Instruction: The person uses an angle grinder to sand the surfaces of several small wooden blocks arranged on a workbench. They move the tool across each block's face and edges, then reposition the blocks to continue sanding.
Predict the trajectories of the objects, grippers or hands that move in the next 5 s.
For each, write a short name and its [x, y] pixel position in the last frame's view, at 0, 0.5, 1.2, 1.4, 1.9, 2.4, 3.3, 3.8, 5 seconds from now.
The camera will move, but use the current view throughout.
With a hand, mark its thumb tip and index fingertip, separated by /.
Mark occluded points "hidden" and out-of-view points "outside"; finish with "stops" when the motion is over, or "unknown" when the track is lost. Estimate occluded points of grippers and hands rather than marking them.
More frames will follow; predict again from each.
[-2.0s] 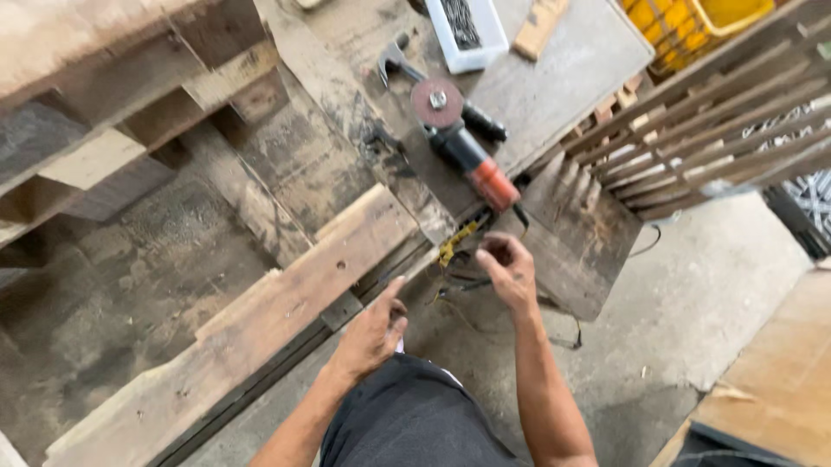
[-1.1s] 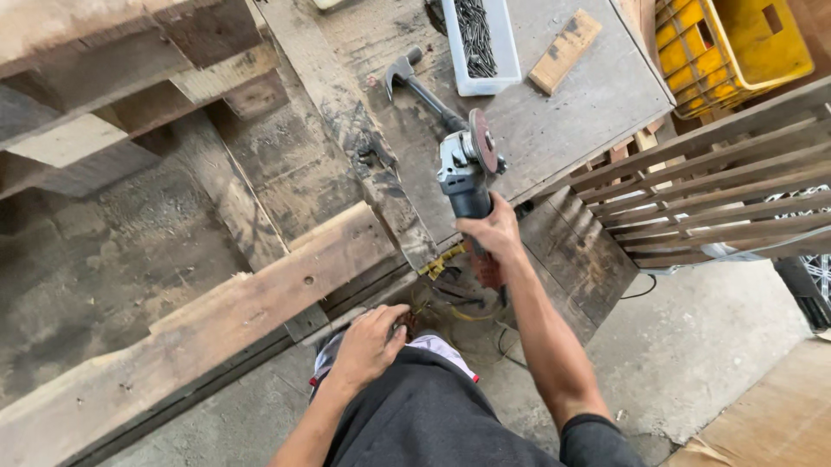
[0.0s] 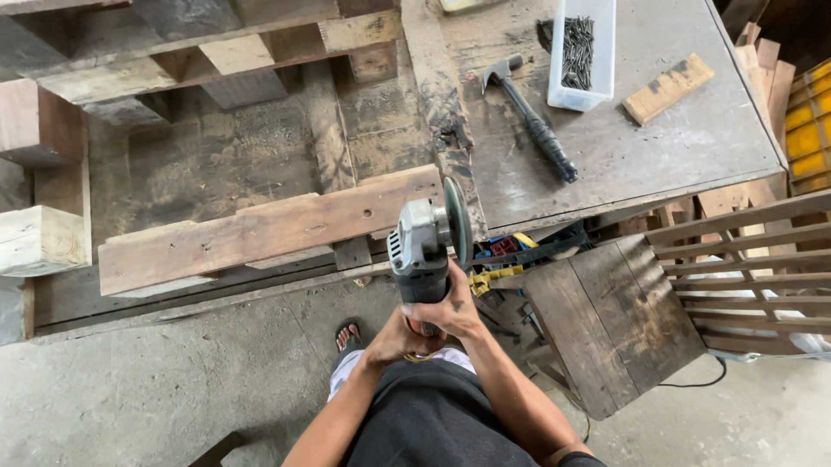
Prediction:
red and black angle grinder: [423, 265] [381, 260] [421, 323] [434, 316] [462, 292] [484, 293] [501, 313] [491, 312] [459, 296]
wooden plank with three attached blocks: [273, 230] [273, 230] [273, 230] [273, 230] [273, 230] [273, 230] [264, 231] [267, 255] [261, 255]
left hand: [438, 345]/[441, 321] [372, 331]/[346, 295] [345, 405]/[368, 341] [355, 383]/[377, 339] [392, 359]/[398, 329] [409, 351]/[417, 322] [272, 261]/[287, 203] [262, 260]/[293, 239] [469, 373]/[478, 346]
right hand: [408, 308]/[414, 267] [343, 304]/[379, 263] [409, 332]/[425, 303] [420, 320]/[431, 293] [460, 291]/[459, 274] [483, 293]/[488, 275] [484, 311]/[511, 298] [471, 315]/[496, 299] [438, 303]/[494, 267]

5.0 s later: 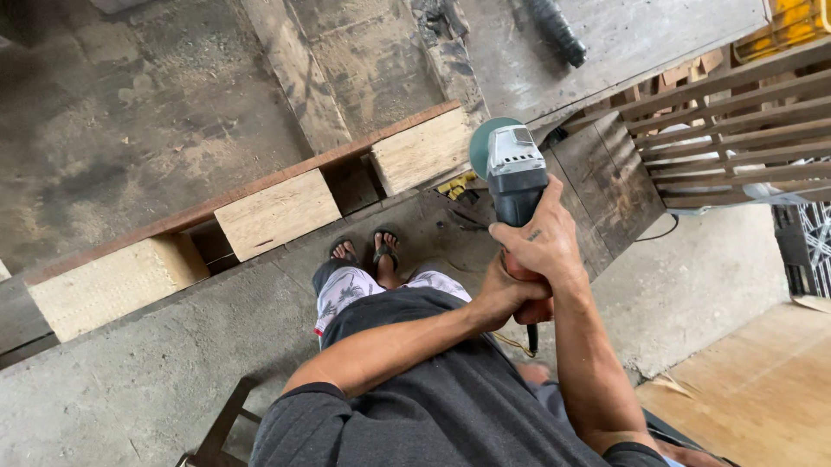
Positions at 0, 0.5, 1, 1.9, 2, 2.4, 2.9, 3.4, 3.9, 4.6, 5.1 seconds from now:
red and black angle grinder: [519, 213] [523, 209] [491, 217] [456, 237] [463, 235] [451, 219] [443, 209] [456, 195] [474, 215] [539, 197] [513, 171]
left hand: [547, 288]/[546, 260] [538, 290]/[531, 257] [530, 299]/[531, 271] [516, 313]/[514, 283] [516, 309]/[512, 276] [510, 287]/[507, 261] [507, 274]/[502, 246] [508, 265]/[504, 241] [520, 293]/[515, 265] [590, 268]/[580, 243] [578, 236]/[567, 218]
right hand: [498, 225]/[552, 175] [499, 220]/[552, 176] [471, 237]/[517, 182] [444, 260]/[483, 197] [445, 257]/[485, 197] [442, 243]/[479, 180] [428, 230]/[463, 168] [435, 219]/[477, 165] [452, 236]/[495, 183] [517, 216]/[560, 167] [499, 197]/[535, 146]

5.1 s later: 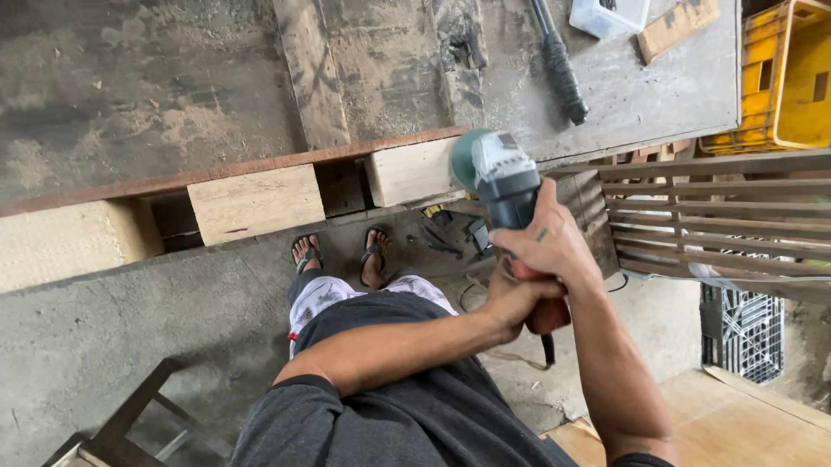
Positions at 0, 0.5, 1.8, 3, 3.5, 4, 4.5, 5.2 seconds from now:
red and black angle grinder: [514, 215] [520, 213] [535, 223] [519, 167] [522, 178] [485, 184] [468, 189] [476, 181]
left hand: [563, 290]/[555, 270] [565, 292]/[556, 269] [569, 305]/[564, 274] [556, 245]/[552, 219] [559, 258]/[558, 236] [524, 264]/[519, 237] [520, 263]/[516, 239] [520, 259]/[514, 231]
right hand: [497, 238]/[539, 197] [503, 232]/[544, 196] [515, 245]/[562, 198] [494, 191]/[538, 143] [502, 197]/[558, 149] [466, 206]/[513, 160] [451, 214]/[493, 165] [449, 202]/[495, 155]

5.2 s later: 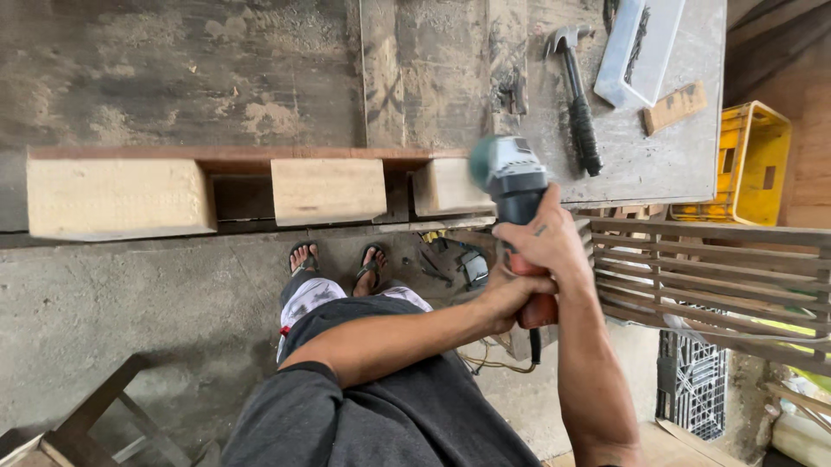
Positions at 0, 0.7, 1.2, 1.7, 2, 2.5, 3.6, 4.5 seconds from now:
red and black angle grinder: [521, 215] [459, 216] [449, 218] [459, 217] [428, 207] [394, 222] [391, 227] [370, 227]
left hand: [553, 289]/[546, 265] [510, 286]/[507, 262] [497, 293]/[495, 270] [507, 290]/[503, 263] [487, 277]/[484, 251] [445, 304]/[443, 274] [420, 314]/[420, 282] [405, 315]/[412, 290]
right hand: [498, 231]/[541, 196] [446, 234]/[486, 191] [436, 241]/[477, 195] [445, 241]/[486, 196] [418, 231]/[451, 179] [378, 250]/[421, 201] [359, 244]/[419, 204] [345, 248]/[401, 208]

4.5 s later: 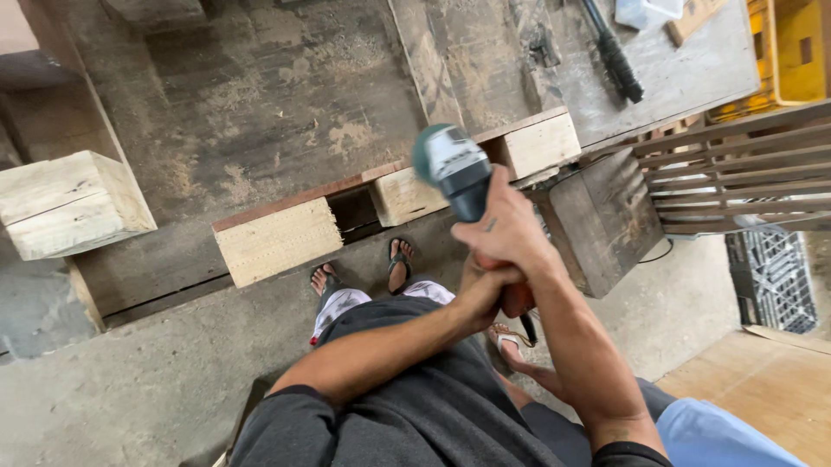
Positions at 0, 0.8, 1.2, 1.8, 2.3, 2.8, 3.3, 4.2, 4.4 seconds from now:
red and black angle grinder: [471, 204] [517, 210] [500, 202] [487, 199] [478, 221] [460, 224] [445, 226] [476, 180] [455, 196]
left hand: [523, 271]/[519, 249] [550, 283]/[547, 265] [545, 269]/[540, 248] [533, 266]/[523, 240] [528, 291]/[525, 260] [508, 296]/[504, 269] [498, 298]/[494, 268] [546, 218]/[525, 194] [539, 207]/[515, 185]
right hand: [459, 227]/[496, 180] [500, 231]/[547, 191] [489, 221]/[531, 178] [477, 223]/[516, 175] [470, 248]/[510, 193] [448, 251]/[486, 196] [435, 252]/[471, 193] [474, 212]/[474, 148] [465, 217]/[456, 156]

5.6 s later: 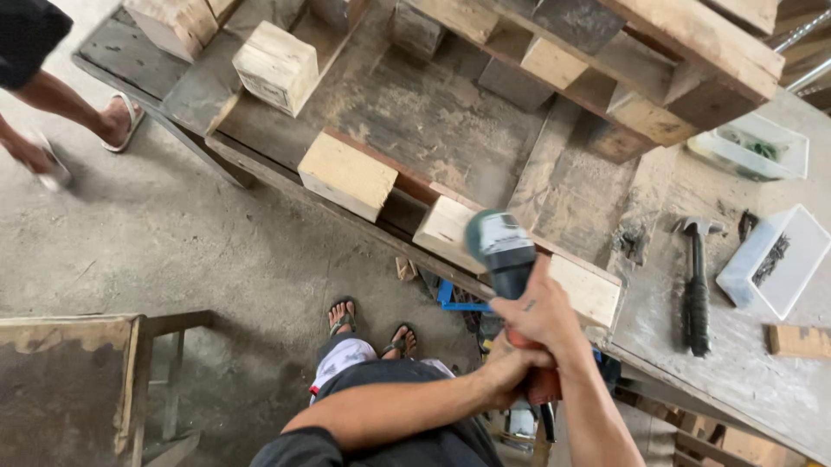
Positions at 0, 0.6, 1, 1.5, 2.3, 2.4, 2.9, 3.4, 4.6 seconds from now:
red and black angle grinder: [513, 284] [462, 284] [478, 290] [472, 327] [507, 358] [510, 362] [523, 320] [527, 330] [494, 300]
left hand: [555, 362]/[555, 332] [497, 357]/[497, 328] [481, 341]/[479, 308] [481, 417]/[489, 386] [503, 450]/[509, 421] [506, 456]/[513, 420] [541, 415]/[542, 395] [545, 420]/[542, 397] [515, 382]/[522, 354]
right hand: [493, 307]/[532, 267] [442, 310]/[486, 270] [462, 316]/[502, 281] [447, 339]/[505, 316] [483, 363]/[541, 354] [486, 364]/[544, 350] [502, 329]/[553, 325] [508, 334]/[557, 325] [476, 311]/[527, 289]

